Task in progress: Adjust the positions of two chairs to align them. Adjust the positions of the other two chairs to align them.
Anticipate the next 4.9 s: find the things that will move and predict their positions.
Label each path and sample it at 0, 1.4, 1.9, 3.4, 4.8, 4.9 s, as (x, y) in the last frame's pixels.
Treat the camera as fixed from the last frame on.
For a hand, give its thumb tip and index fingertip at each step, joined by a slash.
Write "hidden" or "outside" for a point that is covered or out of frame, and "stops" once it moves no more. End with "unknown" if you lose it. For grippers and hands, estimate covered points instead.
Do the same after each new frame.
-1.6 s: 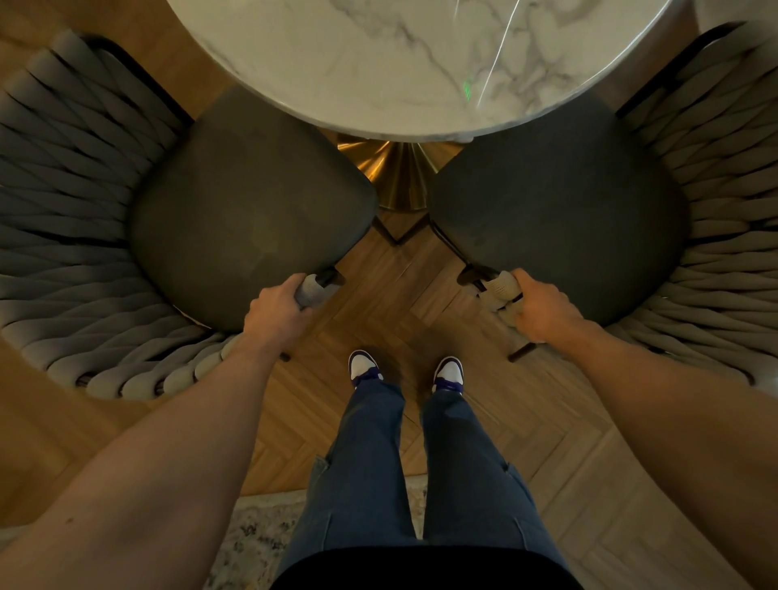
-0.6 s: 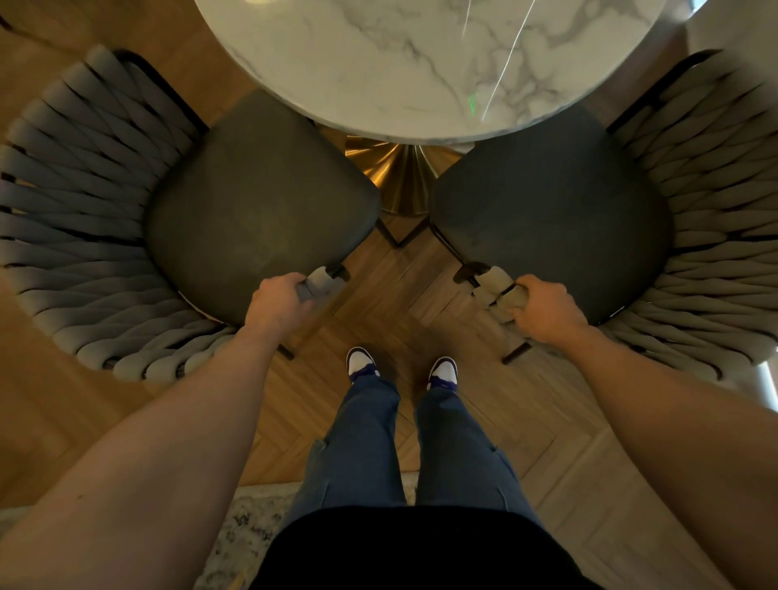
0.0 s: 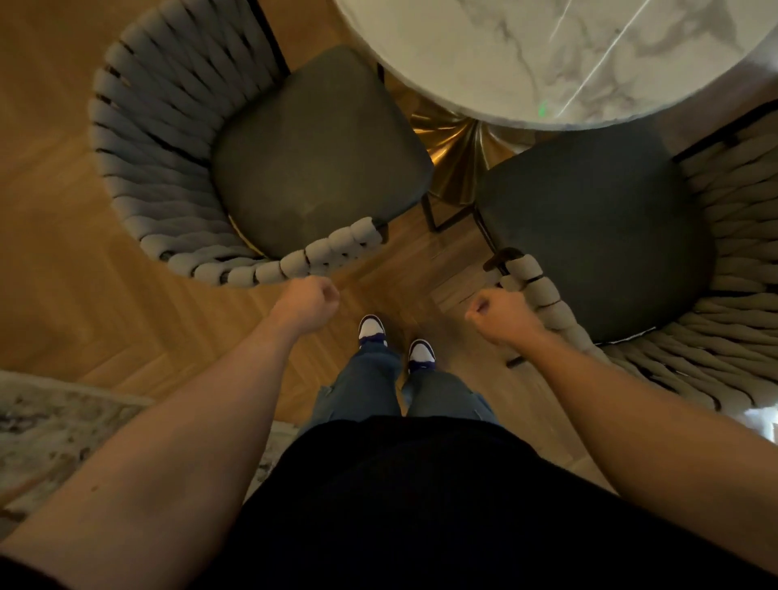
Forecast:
grey woven chair with grey seat: (274, 152) (274, 152) (274, 152) (274, 152) (263, 107) (262, 102)
left hand: (335, 298)/(337, 300) outside/(2, 366) outside outside outside outside
right hand: (470, 312)/(470, 314) (60, 303)/(77, 298) outside outside outside outside

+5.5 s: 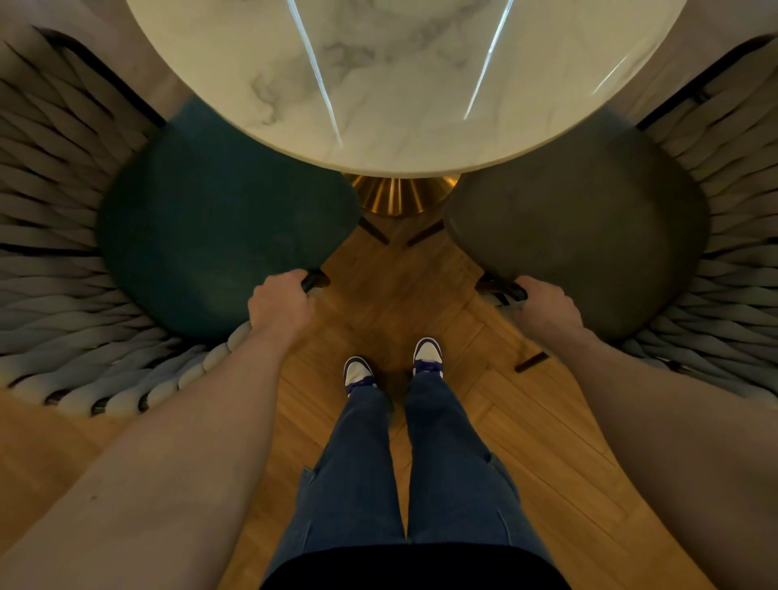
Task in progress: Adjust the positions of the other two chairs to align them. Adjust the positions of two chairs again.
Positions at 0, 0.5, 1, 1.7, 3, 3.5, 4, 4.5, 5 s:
grey woven chair with grey seat: (628, 240) (628, 240) (625, 243) (627, 246) (572, 194) stops
woven chair with green seat: (174, 231) (186, 241) (192, 243) (192, 241) (185, 220) stops
left hand: (308, 289)/(309, 284) (328, 296)/(328, 290) (329, 304)/(334, 298) (335, 317)/(322, 295) (233, 418)/(238, 420) (31, 520)/(45, 515) outside outside outside
right hand: (521, 303)/(513, 301) (512, 300)/(508, 298) (508, 310)/(503, 297) (517, 326)/(505, 290) (359, 368)/(364, 366) (106, 458)/(125, 448) outside outside outside

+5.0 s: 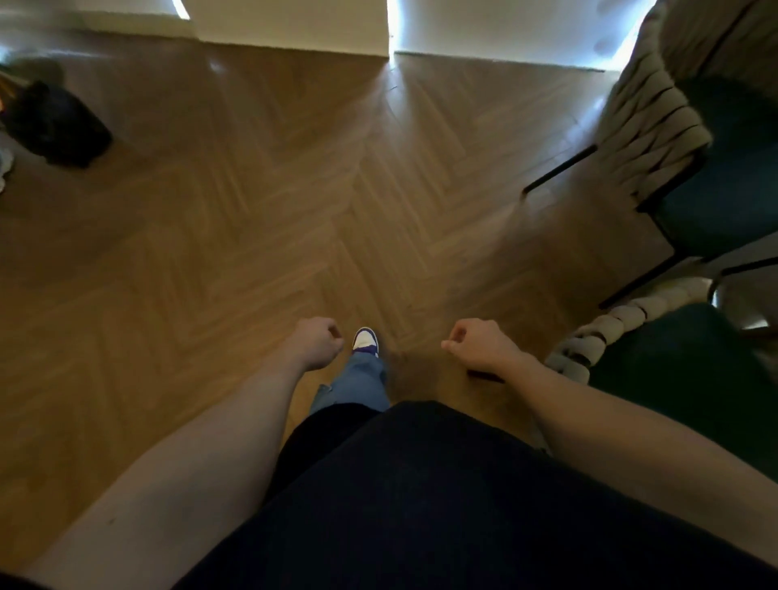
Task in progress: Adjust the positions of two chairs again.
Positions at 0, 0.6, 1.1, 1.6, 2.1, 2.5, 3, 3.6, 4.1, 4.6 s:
woven chair with green seat: (669, 375) (669, 375) (669, 375) (669, 375) (699, 407) (706, 401) (715, 395) (715, 380) stops
woven chair with teal seat: (708, 134) (708, 134) (708, 134) (732, 111) (722, 119) (724, 119) (724, 119) (744, 118) stops
left hand: (341, 338)/(336, 339) (406, 190)/(401, 194) (553, 146)/(548, 151) (678, 142)/(700, 139) (686, 145)/(708, 148) (690, 147)/(716, 153) (693, 153)/(710, 157) (713, 118)/(699, 124) (632, 98)/(627, 100) (574, 41)/(569, 48)
right hand: (443, 342)/(451, 343) (477, 252)/(480, 262) (589, 223)/(589, 234) (682, 242)/(683, 256) (677, 281)/(689, 298) (677, 284)/(691, 300) (677, 287)/(692, 304) (686, 260)/(681, 254) (619, 184)/(618, 185) (608, 92)/(608, 101)

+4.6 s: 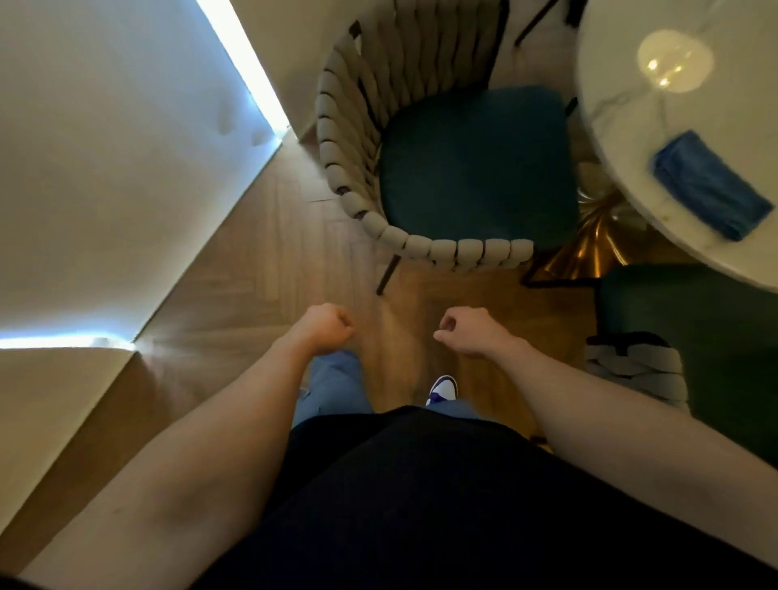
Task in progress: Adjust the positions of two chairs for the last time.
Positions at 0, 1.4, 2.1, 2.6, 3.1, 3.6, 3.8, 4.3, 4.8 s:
grey woven chair with dark grey seat: hidden (668, 16) (668, 16) (668, 16) (668, 16) outside outside outside outside
woven chair with teal seat: (447, 152) (447, 152) (447, 152) (447, 152) (447, 152) (462, 139) (451, 147) (462, 120) (479, 85)
left hand: (350, 329)/(350, 332) (247, 7)/(249, 18) outside outside outside outside outside outside outside
right hand: (434, 332)/(439, 330) (291, 19)/(301, 30) outside outside outside outside outside/(495, 19) outside/(502, 10) outside/(517, 4)

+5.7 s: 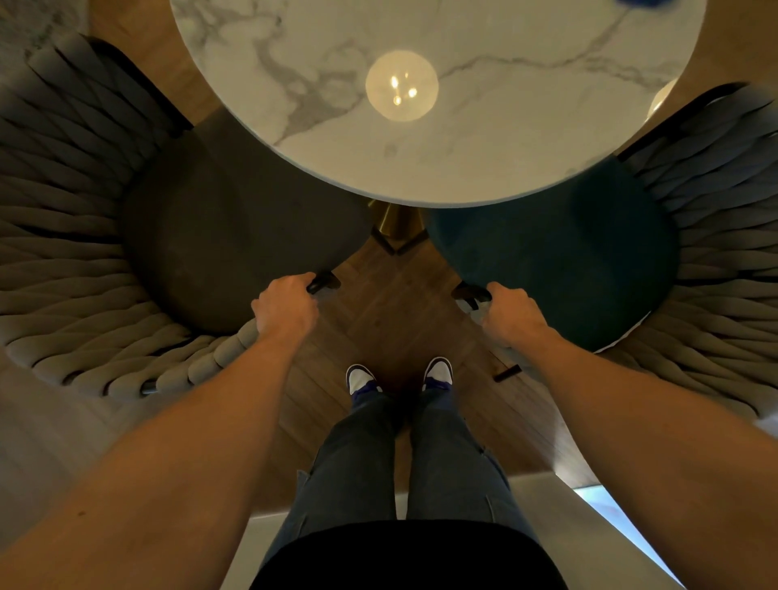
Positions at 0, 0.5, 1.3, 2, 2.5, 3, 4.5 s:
woven chair with teal seat: (603, 268) (605, 269) (481, 228) stops
left hand: (306, 295)/(308, 269) (307, 296)/(313, 271) (306, 305)/(317, 310) (254, 432)/(257, 435) (61, 540)/(73, 530) outside outside
right hand: (489, 314)/(490, 295) (484, 317)/(490, 291) (466, 307)/(465, 306) (339, 383)/(348, 373) (129, 484)/(152, 468) outside outside

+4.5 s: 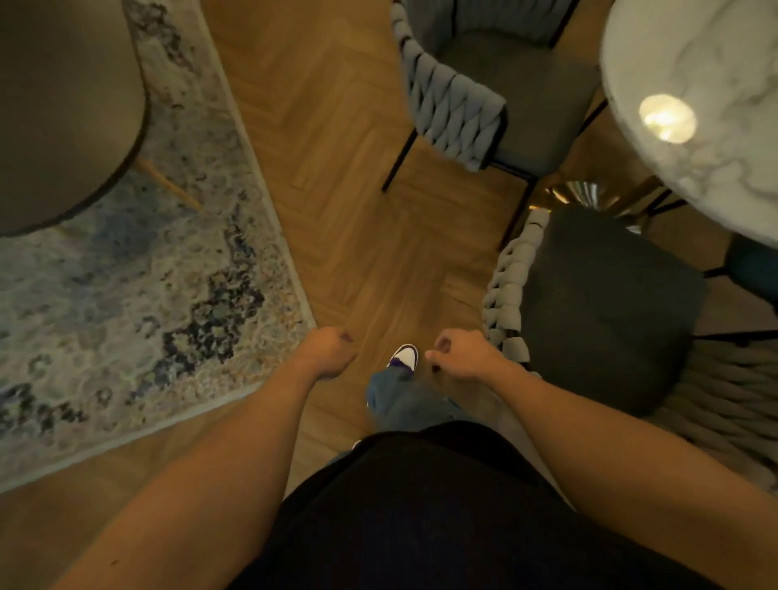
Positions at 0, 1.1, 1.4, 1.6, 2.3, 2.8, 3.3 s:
grey woven chair with grey seat: (492, 85) (492, 85) (504, 39) (503, 44) stops
grey woven chair with dark grey seat: (626, 328) (626, 328) (617, 329) (614, 328) stops
left hand: (354, 346)/(347, 342) (465, 139)/(470, 127) (484, 114)/(500, 102) (484, 110)/(505, 103) (488, 115)/(506, 99) (490, 105)/(503, 100) (487, 105)/(495, 102)
right hand: (427, 352)/(437, 350) (521, 218)/(543, 228) (527, 227)/(540, 242) (528, 227)/(535, 241) (532, 223)/(542, 238) stops

